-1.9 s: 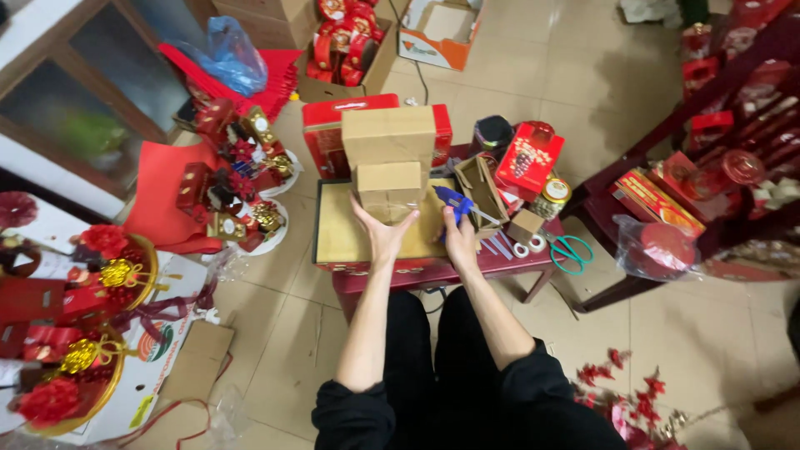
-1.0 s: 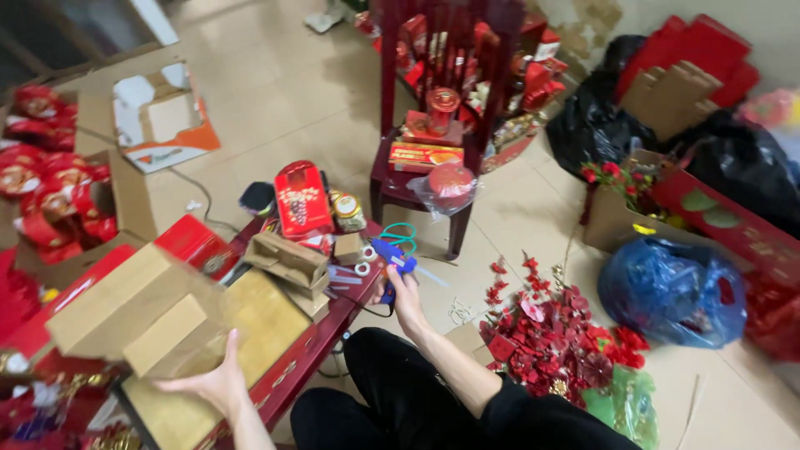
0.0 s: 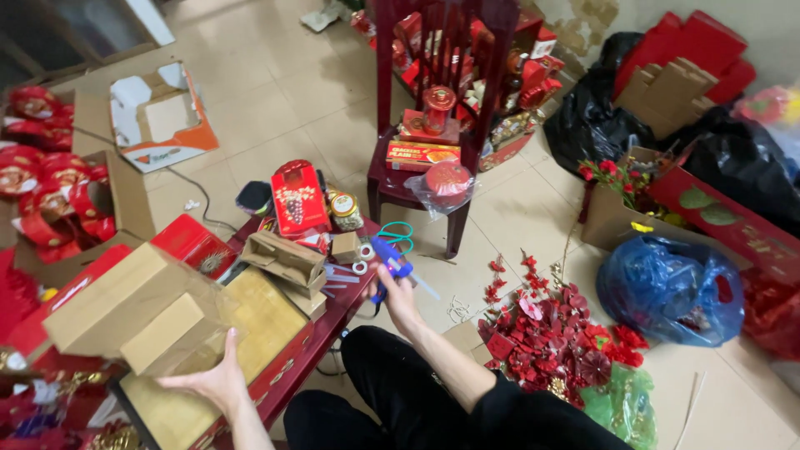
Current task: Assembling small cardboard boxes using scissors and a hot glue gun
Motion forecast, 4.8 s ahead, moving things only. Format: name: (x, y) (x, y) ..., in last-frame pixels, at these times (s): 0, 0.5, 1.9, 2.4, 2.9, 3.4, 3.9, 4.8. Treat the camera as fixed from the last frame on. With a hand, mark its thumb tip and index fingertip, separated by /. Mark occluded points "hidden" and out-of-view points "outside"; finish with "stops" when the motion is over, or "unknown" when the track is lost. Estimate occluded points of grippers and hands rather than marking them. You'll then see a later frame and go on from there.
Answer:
stacked brown cardboard boxes: (140, 315) (131, 320) (132, 321) (122, 336) (112, 339) (210, 314) (222, 312) (201, 338)
blue hot glue gun: (390, 260) (385, 255) (347, 267) (332, 281) (341, 283) (340, 304) (299, 310) (288, 294)
left hand: (234, 332)/(154, 373) (232, 334)/(160, 373) (238, 325)/(163, 366) (246, 320)/(162, 381) (215, 313)/(133, 381) (192, 353)/(223, 308) (208, 341)/(242, 309) (194, 370)/(228, 333)
right hand: (382, 267)/(368, 266) (381, 260)/(367, 267) (345, 272)/(340, 292) (331, 288)/(325, 304) (342, 292)/(330, 302) (333, 321)/(323, 319) (291, 323)/(288, 335) (295, 293)/(301, 321)

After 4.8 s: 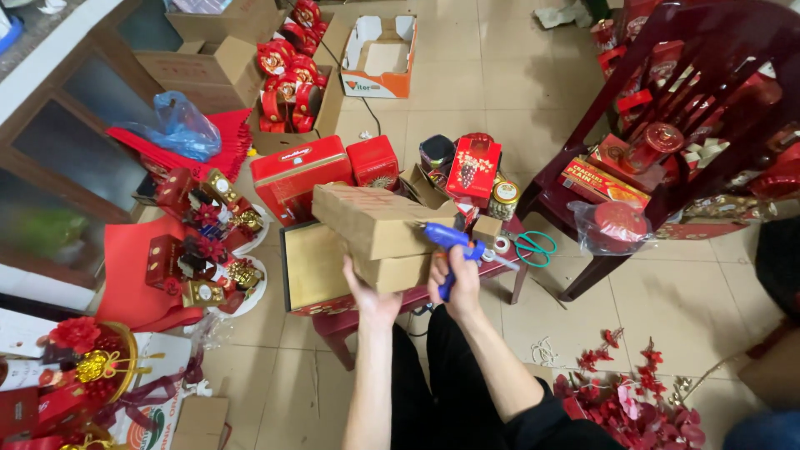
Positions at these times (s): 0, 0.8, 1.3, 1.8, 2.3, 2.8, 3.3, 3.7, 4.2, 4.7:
stacked brown cardboard boxes: (381, 233) (314, 251) (315, 255) (315, 257) (319, 251) (315, 255) (301, 234) stops
blue hot glue gun: (452, 241) (523, 164) (442, 114) (481, 47) (459, 150) (437, 194) (411, 230) (399, 247) (407, 251) (428, 281)
left hand: (341, 253)/(371, 242) (279, 278)/(301, 263) (278, 279)/(300, 262) (284, 284)/(299, 259) (287, 274)/(307, 264) (308, 289)/(311, 284) (323, 304)/(317, 297) (402, 261)/(399, 244) (408, 258)/(411, 247) (428, 287)/(433, 280)
right hand: (460, 243)/(448, 270) (540, 174)/(503, 169) (452, 132)/(420, 124) (459, 54)/(454, 33) (488, 152)/(443, 160) (452, 206)/(426, 208) (413, 247)/(400, 238) (430, 266)/(413, 268) (457, 260)/(457, 252) (470, 297)/(468, 294)

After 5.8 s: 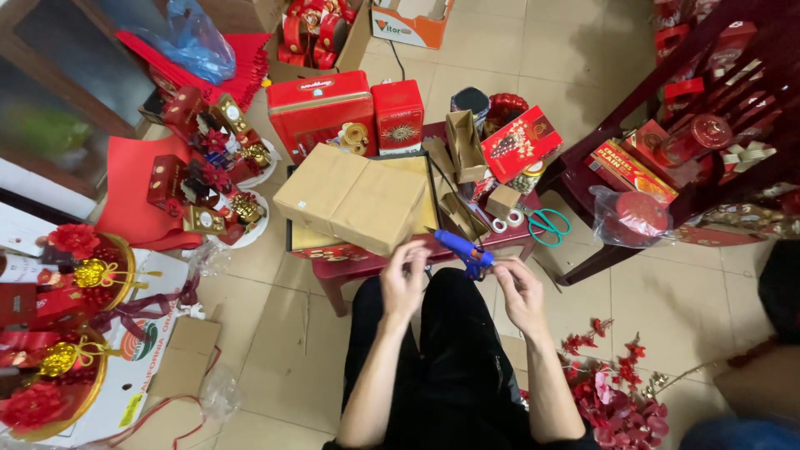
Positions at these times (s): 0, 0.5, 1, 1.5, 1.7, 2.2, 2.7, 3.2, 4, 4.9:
blue hot glue gun: (464, 250) (421, 242) (390, 266) stops
left hand: (424, 253)/(425, 243) (351, 238)/(340, 230) (373, 256)/(397, 252) (375, 260)/(405, 271) (378, 257)/(408, 269) (376, 263)/(405, 271) (376, 261)/(405, 268) (382, 264)/(406, 265) (382, 269)/(407, 268) (382, 268)/(407, 273)
right hand: (498, 267)/(487, 272) (457, 254)/(446, 261) (412, 304)/(409, 310) (406, 302)/(410, 319) (405, 301)/(408, 320) (401, 300)/(407, 321) (401, 297)/(404, 317) (417, 314)/(421, 322) (408, 308)/(413, 324) (404, 307)/(410, 322)

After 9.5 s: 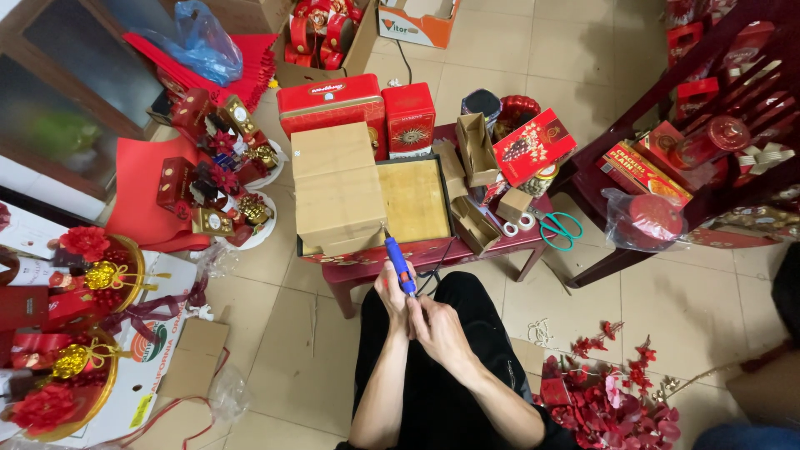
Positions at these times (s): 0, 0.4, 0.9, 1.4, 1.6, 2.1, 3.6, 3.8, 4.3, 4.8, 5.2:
left hand: (385, 266)/(411, 274) (392, 268)/(409, 279) (418, 274)/(411, 269) (388, 272)/(410, 284) (387, 272)/(411, 284) (395, 278)/(407, 275) (380, 270)/(409, 283) (378, 276)/(407, 282) (379, 278)/(409, 286) (381, 274)/(408, 287) (393, 288)/(405, 281)

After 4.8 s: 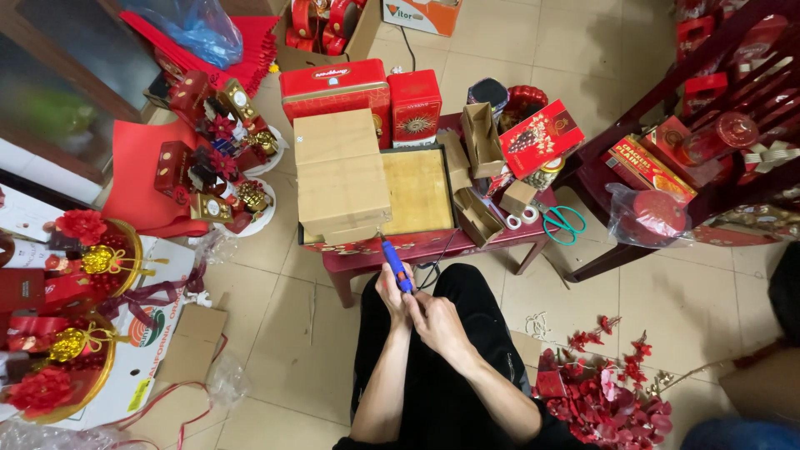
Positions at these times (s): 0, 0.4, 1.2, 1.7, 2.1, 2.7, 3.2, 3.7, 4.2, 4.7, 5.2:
blue hot glue gun: (395, 265) (396, 267) (394, 267) (453, 266) (488, 265) (419, 276) (383, 258) (372, 260) (372, 261) (371, 263) (376, 265)
left hand: (384, 264)/(411, 277) (395, 278)/(407, 271) (405, 279)/(408, 270) (449, 260)/(457, 261) (383, 255)/(370, 243) (350, 224)/(329, 213) (406, 306)/(426, 303) (390, 294)/(403, 288) (389, 293)/(403, 288) (387, 293)/(399, 287) (399, 300)/(417, 289)
right hand: (407, 297)/(411, 317) (406, 296)/(411, 315) (406, 297)/(409, 317) (432, 312)/(450, 264) (471, 281)/(456, 279) (415, 288)/(417, 265) (382, 272)/(381, 255) (374, 277)/(374, 258) (373, 278)/(372, 263) (375, 283)/(371, 269) (378, 281)/(379, 280)

